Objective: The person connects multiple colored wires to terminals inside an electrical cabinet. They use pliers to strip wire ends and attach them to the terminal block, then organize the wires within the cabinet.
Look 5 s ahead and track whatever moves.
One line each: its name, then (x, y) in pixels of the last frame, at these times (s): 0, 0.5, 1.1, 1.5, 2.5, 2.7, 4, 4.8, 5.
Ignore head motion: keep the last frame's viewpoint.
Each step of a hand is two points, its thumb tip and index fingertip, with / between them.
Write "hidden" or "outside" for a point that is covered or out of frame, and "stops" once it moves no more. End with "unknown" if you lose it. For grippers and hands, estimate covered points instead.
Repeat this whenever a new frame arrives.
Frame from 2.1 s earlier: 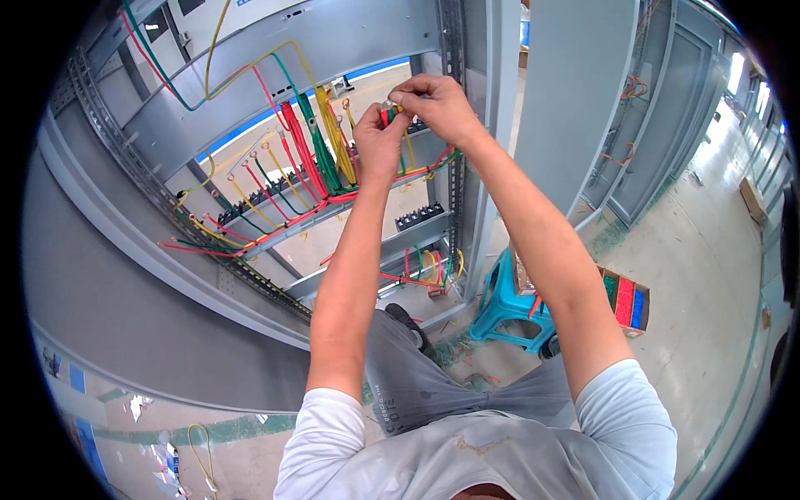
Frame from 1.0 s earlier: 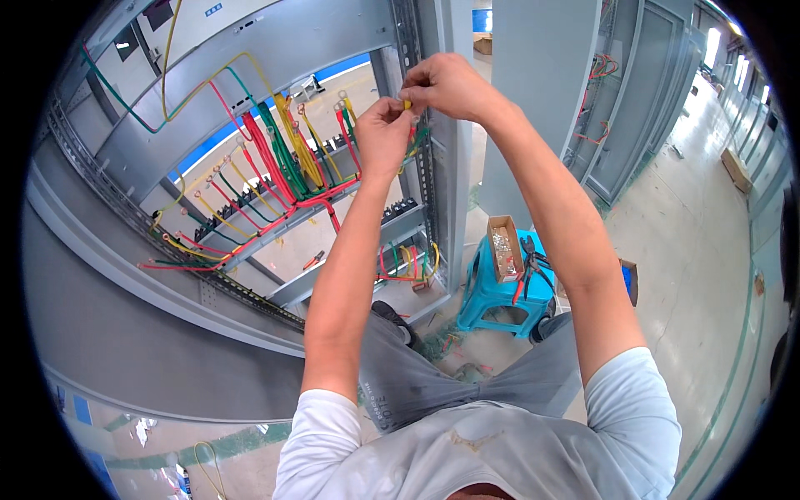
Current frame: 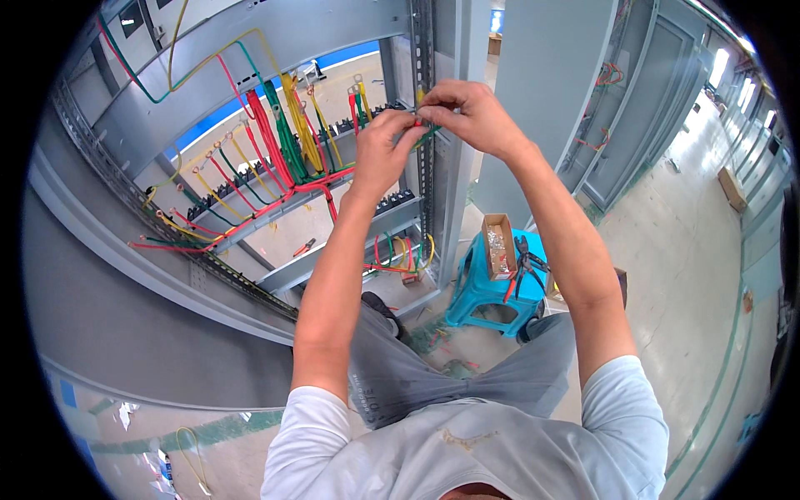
yellow wire with ring lug: (420, 95) (420, 95) (420, 95) (420, 95) (420, 95) (420, 95) (416, 80) (408, 93) (405, 90)
green wire with ring lug: (430, 130) (430, 130) (430, 130) (430, 130) (425, 121) (428, 120) (412, 117) (415, 111) (411, 108)
red wire with ring lug: (418, 122) (418, 120) (417, 118) (418, 124) (414, 126) (414, 126) (399, 122) (393, 118) (391, 117)
left hand: (421, 129)/(415, 121) (423, 126)/(421, 119) (422, 120)/(416, 119) (432, 134)/(426, 122) (433, 122)/(424, 118) (434, 126)/(427, 114) (404, 77)/(407, 54) (401, 94)/(397, 93) (392, 98)/(392, 99)
right hand: (428, 111)/(429, 107) (426, 109)/(427, 103) (427, 110)/(425, 105) (442, 104)/(438, 102) (438, 112)/(437, 107) (439, 113)/(435, 109) (405, 107)/(401, 112) (405, 106)/(399, 105) (404, 102)/(399, 101)

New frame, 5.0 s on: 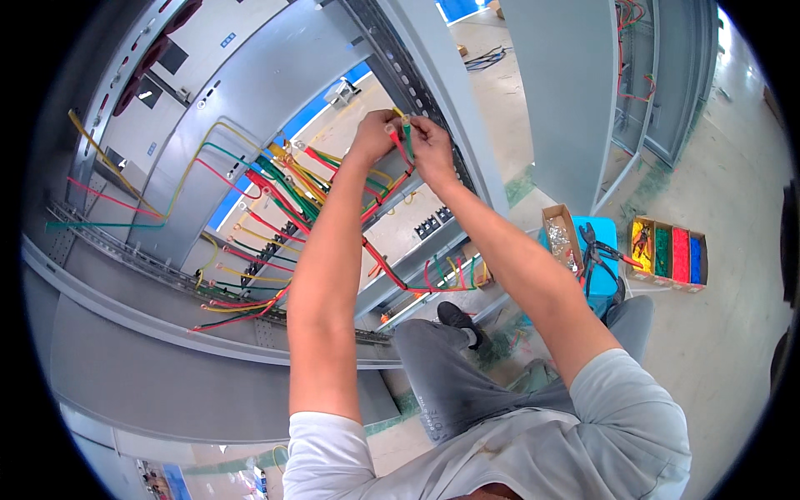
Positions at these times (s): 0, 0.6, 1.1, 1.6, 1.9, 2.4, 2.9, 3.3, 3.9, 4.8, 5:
yellow wire with ring lug: (400, 114) (404, 123) (408, 133) stops
green wire with ring lug: (408, 137) (407, 145) (392, 116) (388, 123) (393, 136) (424, 146) stops
red wire with ring lug: (399, 145) (403, 156) (388, 126) (403, 127) (394, 127) (390, 120) (391, 129) (391, 135) (408, 140) stops
yellow wire with ring lug: (340, 159) (340, 159) (340, 159) (340, 159) (340, 159) (340, 159) (340, 159) (340, 159) (340, 159) (371, 154) (366, 141)
left hand: (398, 121)/(400, 120) (410, 117)/(401, 107) (383, 79)/(387, 88) (376, 92)/(375, 99) (386, 110)/(381, 140) (369, 119)/(374, 85) (384, 123)/(371, 112) (391, 135)/(392, 122) (345, 161)/(319, 152) (338, 131)/(341, 123) (349, 118)/(343, 112)
right hand: (406, 126)/(403, 124) (414, 143)/(412, 138) (407, 156)/(413, 142) (397, 156)/(400, 151) (392, 156)/(398, 149) (391, 153)/(402, 151) (398, 151)/(402, 141) (395, 151)/(398, 140) (413, 178)/(419, 150) (377, 166)/(375, 165) (379, 163)/(377, 164)

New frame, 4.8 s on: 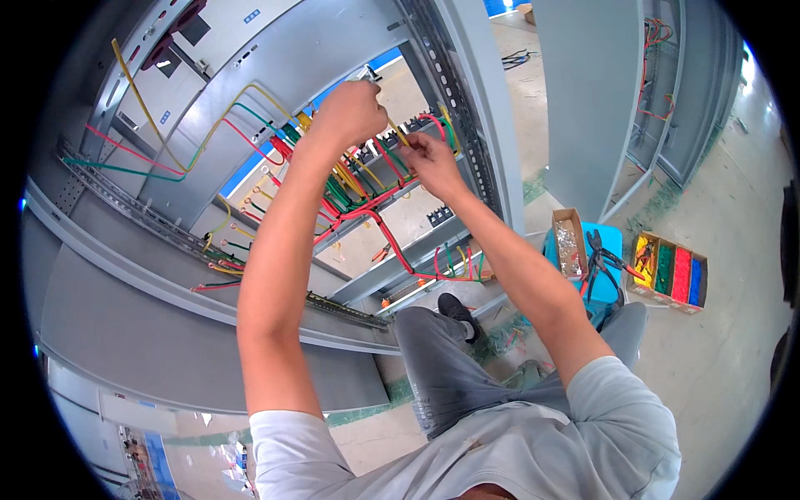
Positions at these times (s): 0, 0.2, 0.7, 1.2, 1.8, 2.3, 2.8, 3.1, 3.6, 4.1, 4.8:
yellow wire with ring lug: (399, 132) (394, 120) (385, 117) (399, 125) (405, 131) (393, 143) stops
green wire with ring lug: (398, 159) (398, 159) (398, 159) (398, 159) (398, 159) (386, 145) (385, 131) (385, 130) (396, 141) (400, 142) (398, 161)
red wire with ring lug: (388, 159) (388, 159) (388, 159) (388, 159) (388, 159) (388, 159) (388, 159) (388, 159) (388, 159) (388, 159) (372, 149)
left hand: (368, 107)/(371, 100) (380, 96)/(374, 91) (368, 138)/(367, 115) (391, 117)/(391, 92) (408, 136)/(416, 135) (358, 121)/(375, 115) (378, 103)/(387, 97) (372, 104)/(367, 87) (386, 136)/(382, 134) (395, 151)/(390, 152) (360, 127)/(359, 111)
right hand: (401, 145)/(399, 145) (404, 143)/(401, 145) (399, 135)/(397, 144) (409, 139)/(405, 147) (405, 138)/(400, 137) (403, 163)/(402, 146) (397, 155)/(395, 158) (401, 160)/(399, 160) (401, 160)/(399, 158) (401, 161)/(398, 157) (394, 173)/(390, 160)

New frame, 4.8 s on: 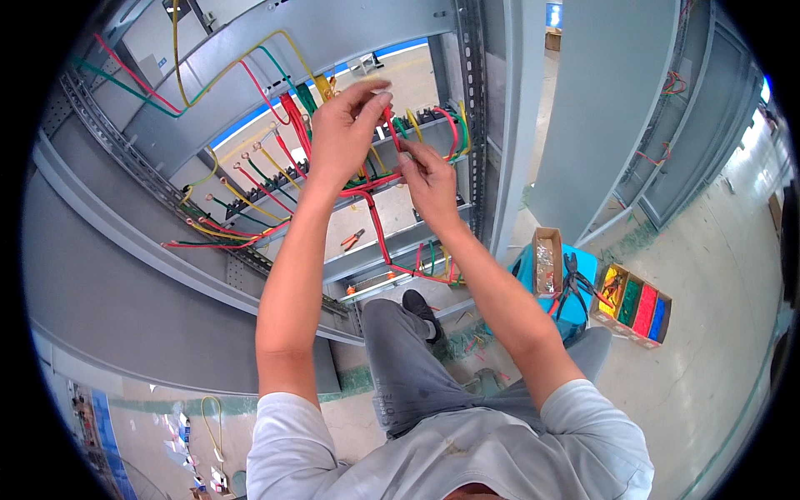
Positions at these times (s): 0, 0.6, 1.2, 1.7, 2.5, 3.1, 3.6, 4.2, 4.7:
red wire with ring lug: (391, 129) (397, 125) (407, 133) (398, 143) stops
thin yellow wire with copper lug: hidden hidden hidden (357, 124) (364, 113) (377, 128) stops
left hand: (386, 103)/(388, 87) (386, 114)/(375, 94) (395, 156)/(390, 147) (390, 163)/(366, 143) (378, 140)/(376, 136) (385, 144)/(384, 137) (388, 154)/(379, 139) stops
right hand: (403, 158)/(401, 144) (402, 151)/(397, 147) (407, 150)/(402, 140) (379, 112)/(384, 94) (355, 77)/(364, 86) (361, 107)/(368, 111) (383, 117)/(370, 106) (382, 123)/(386, 118) (381, 124)/(381, 121)

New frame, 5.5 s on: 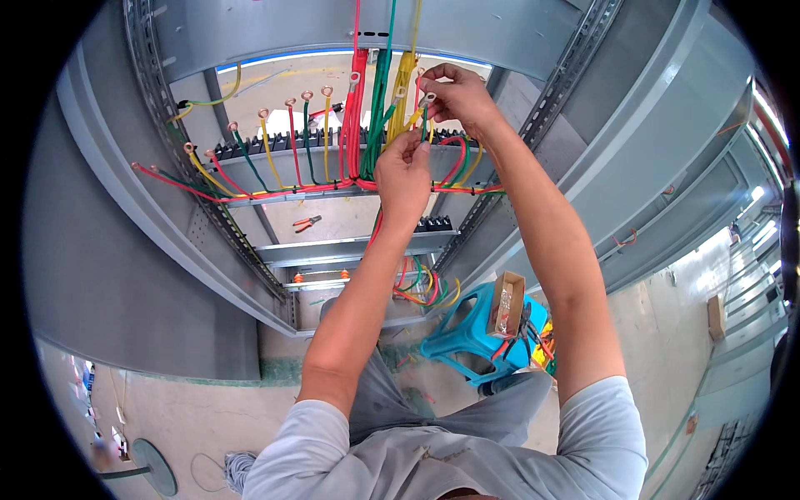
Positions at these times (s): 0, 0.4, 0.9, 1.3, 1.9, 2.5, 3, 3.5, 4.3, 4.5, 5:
thin green wire with copper lug: (425, 120) (422, 126) (423, 128) (423, 124) (423, 126) (421, 143) stops
thin red wire with copper lug: (418, 94) (418, 94) (418, 94) (418, 94) (418, 94) (417, 109) (415, 113) (420, 131) (417, 136) (413, 140) (411, 140)
left hand: (427, 143)/(421, 134) (425, 145)/(420, 134) (427, 144)/(422, 132) (425, 138)/(421, 128) (426, 141)/(421, 126) (417, 145)/(415, 138) (418, 141)/(418, 139) (419, 142)/(420, 134) (412, 158)/(408, 143) (412, 157)/(408, 142) (404, 162)/(403, 152)
right hand: (419, 81)/(423, 81) (411, 91)/(412, 95) (432, 111)/(419, 98) (427, 119)/(417, 102) (425, 124)/(418, 120) (438, 103)/(422, 75) (431, 105)/(417, 88) (424, 113)/(417, 117) (422, 111)/(410, 116) (426, 111)/(419, 118) (425, 127)/(416, 123)

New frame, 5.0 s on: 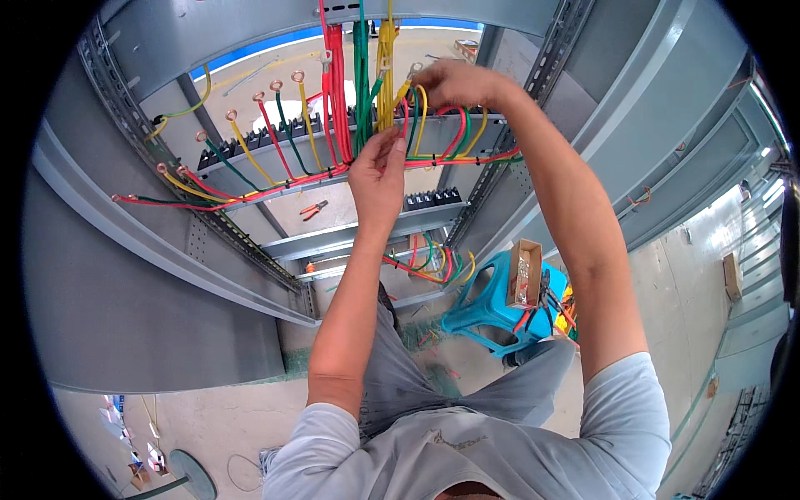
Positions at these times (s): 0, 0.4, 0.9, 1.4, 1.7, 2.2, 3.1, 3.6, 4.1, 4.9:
thick red wire with silver lug: (326, 84) (326, 84) (326, 84) (326, 84) (326, 84) (326, 84) (326, 84) (322, 88) (329, 86) (327, 114)
left hand: (401, 141)/(398, 130) (413, 123)/(409, 111) (389, 133)/(383, 119) (407, 102)/(400, 90) (413, 103)/(404, 91) (375, 104)/(363, 87) (381, 99)/(379, 88) (348, 100)/(332, 80) (339, 96)/(344, 92) (314, 89)/(317, 83)
right hand: (419, 100)/(410, 97) (408, 114)/(400, 102) (418, 97)/(408, 84) (419, 77)/(410, 72) (417, 81)/(418, 83) (385, 58)/(387, 51) (381, 78)/(385, 69) (354, 60)/(367, 54) (329, 72)/(333, 63) (324, 59)/(328, 50)

